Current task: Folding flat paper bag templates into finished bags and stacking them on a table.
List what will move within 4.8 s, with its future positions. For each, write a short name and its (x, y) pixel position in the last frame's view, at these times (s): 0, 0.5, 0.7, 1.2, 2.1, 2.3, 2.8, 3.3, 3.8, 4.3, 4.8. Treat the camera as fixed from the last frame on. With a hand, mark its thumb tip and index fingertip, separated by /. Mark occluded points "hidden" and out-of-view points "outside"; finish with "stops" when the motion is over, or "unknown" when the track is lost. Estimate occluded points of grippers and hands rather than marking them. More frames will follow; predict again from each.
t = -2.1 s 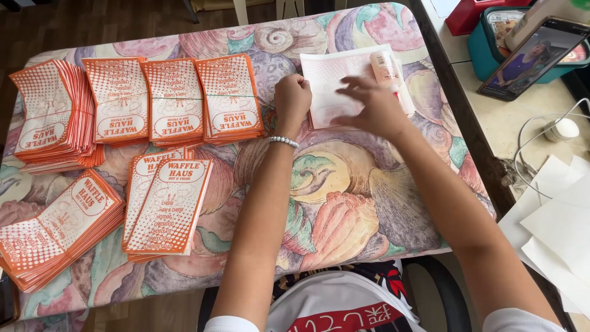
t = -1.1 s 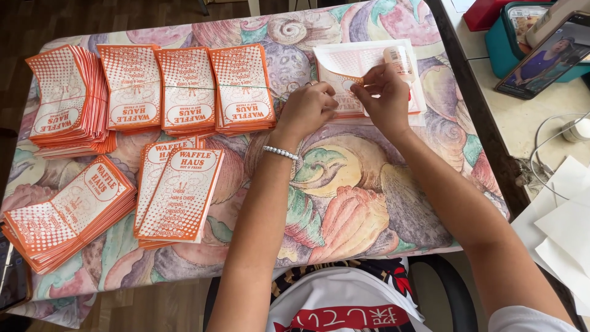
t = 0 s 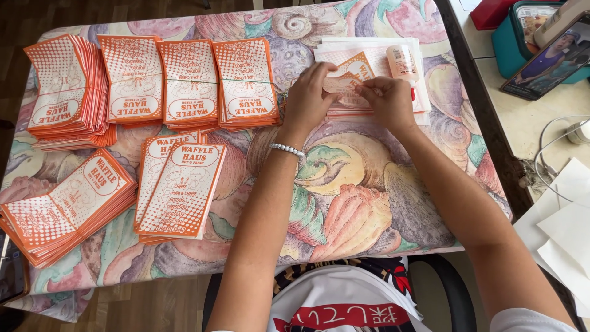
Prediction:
bunch of flat white paper bag templates with orange print: (366, 78) (366, 79) (366, 79) (365, 79) (356, 90) (334, 104) (324, 151) (335, 151) (331, 146) (330, 155) (333, 156)
small glue bottle with red cap: (402, 67) (402, 67) (402, 67) (402, 67) (390, 69) (397, 65) (391, 77) stops
left hand: (341, 97)/(336, 74) (337, 99)/(337, 104) (335, 94)/(340, 97) (345, 99)/(340, 63) (319, 80)/(314, 72) (303, 91)/(299, 78) (258, 146)/(265, 137) (261, 154)/(266, 144) (260, 155)/(263, 146) (260, 161)/(267, 154) (263, 167)/(269, 164)
right hand: (357, 90)/(360, 87) (363, 84)/(365, 83) (363, 90)/(364, 86) (360, 92)/(360, 69) (378, 77)/(392, 69) (374, 68)/(393, 52) (361, 139)/(380, 102) (373, 154)/(386, 133) (368, 149)/(379, 137) (365, 160)/(385, 129) (368, 159)/(383, 135)

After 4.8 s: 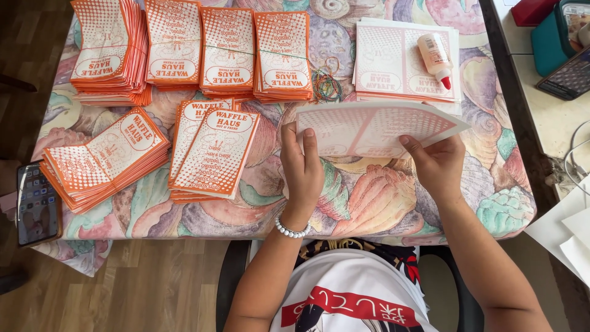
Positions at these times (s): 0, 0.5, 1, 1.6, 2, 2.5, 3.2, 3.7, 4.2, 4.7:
bunch of flat white paper bag templates with orange print: (373, 128) (374, 130) (371, 127) (364, 124) (358, 131) (360, 131) (362, 115) (361, 116) (359, 113) (361, 117)
left hand: (306, 131)/(310, 129) (303, 130)/(309, 129) (302, 130)/(309, 125) (301, 131)/(307, 137) (325, 142)/(298, 110) (304, 133)/(313, 134) (298, 122)/(305, 124) (298, 122)/(302, 120) (295, 122)/(299, 125) (295, 124)/(299, 126)
right hand: (403, 137)/(422, 113) (409, 135)/(425, 113) (407, 134)/(419, 123) (372, 112)/(398, 67) (365, 103)/(369, 107) (365, 126)/(370, 87) (409, 105)/(419, 86) (403, 111)/(420, 87) (393, 117)/(411, 95) (396, 119)/(417, 89)

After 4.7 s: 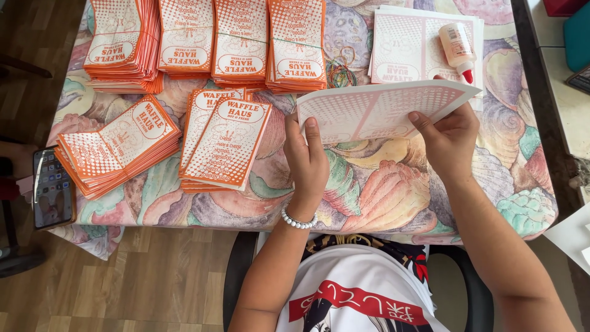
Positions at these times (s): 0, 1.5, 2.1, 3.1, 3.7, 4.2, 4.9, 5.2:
bunch of flat white paper bag templates with orange print: (378, 112) (373, 183) (375, 184) (373, 175) (390, 123) (386, 140) (378, 176) (375, 178)
left hand: (308, 116)/(313, 119) (322, 142)/(328, 134) (316, 143)/(325, 142) (340, 152)/(313, 119) (323, 127)/(321, 144) (322, 139)/(327, 147) (322, 160)/(324, 180) (315, 144)/(315, 127)
right hand: (414, 114)/(438, 83) (367, 135)/(365, 132) (373, 138)/(373, 141) (382, 132)/(381, 133) (429, 119)/(477, 61) (432, 129)/(455, 89) (354, 127)/(353, 125) (346, 134)/(344, 130)

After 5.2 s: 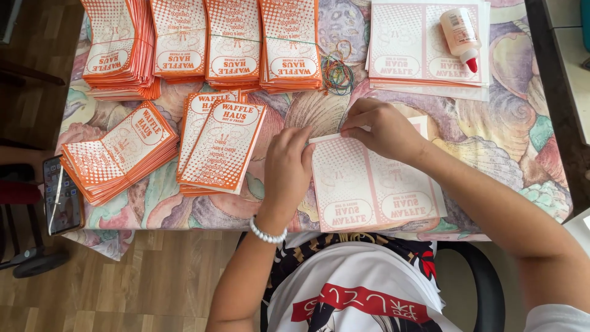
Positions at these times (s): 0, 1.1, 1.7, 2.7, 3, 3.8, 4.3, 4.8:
left hand: (311, 145)/(310, 127) (312, 138)/(318, 137) (317, 147)/(320, 150) (327, 151)/(341, 135) (334, 156)/(338, 128) (339, 165)/(346, 138) (340, 165)/(350, 136) (350, 162)/(364, 135)
right hand: (343, 133)/(342, 128) (350, 139)/(350, 140) (349, 142)/(355, 147) (348, 144)/(341, 143) (350, 140)/(350, 145) (381, 134)/(388, 141) (390, 134)/(396, 141) (409, 137)/(413, 138)

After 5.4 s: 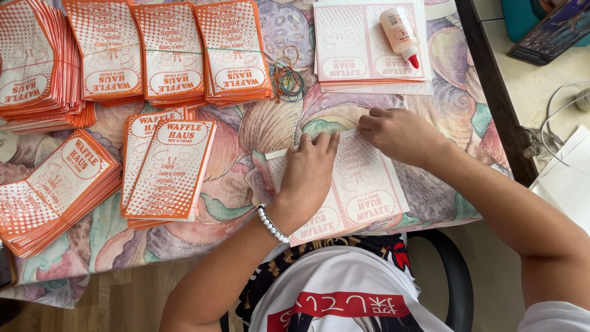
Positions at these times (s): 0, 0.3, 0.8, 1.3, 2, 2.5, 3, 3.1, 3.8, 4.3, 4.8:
bunch of flat white paper bag templates with orange print: (336, 184) (336, 185) (334, 185) (335, 184) (351, 121) (330, 123) (352, 166) (353, 182) (334, 190) stops
left hand: (321, 166)/(333, 134) (321, 164)/(335, 135) (321, 162)/(335, 138) (324, 147)/(330, 142) (296, 132)/(295, 136) (271, 153)/(267, 138) (282, 173)/(297, 196) (293, 180)/(300, 207) (275, 172)/(268, 153) (285, 176)/(278, 149) (285, 175)/(277, 148)
right hand: (370, 134)/(373, 137) (369, 137)/(360, 134) (391, 123)/(375, 117) (393, 129)/(373, 127) (474, 112)/(429, 43) (380, 104)/(409, 55) (391, 102)/(445, 36) (355, 102)/(374, 53) (277, 143)/(278, 137) (281, 141)/(281, 134) (283, 144)/(283, 139)

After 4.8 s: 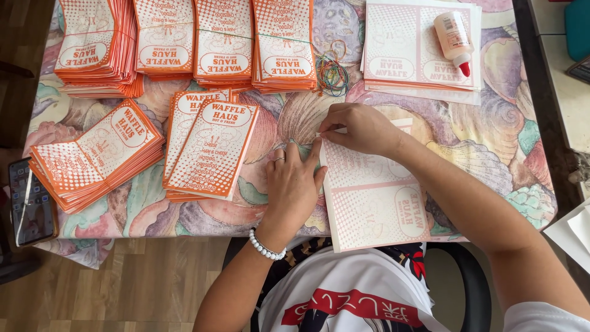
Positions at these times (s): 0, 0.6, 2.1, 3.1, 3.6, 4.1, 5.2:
left hand: (325, 168)/(319, 140) (325, 169)/(319, 139) (324, 171)/(314, 140) (330, 160)/(323, 137) (348, 163)/(341, 134) (351, 162)/(346, 136) (363, 163)/(359, 131)
right hand: (324, 137)/(324, 132) (330, 144)/(331, 147) (339, 141)/(340, 143) (357, 139)/(357, 140) (373, 138)/(376, 139) (385, 136)/(382, 135) (386, 136)/(391, 140)

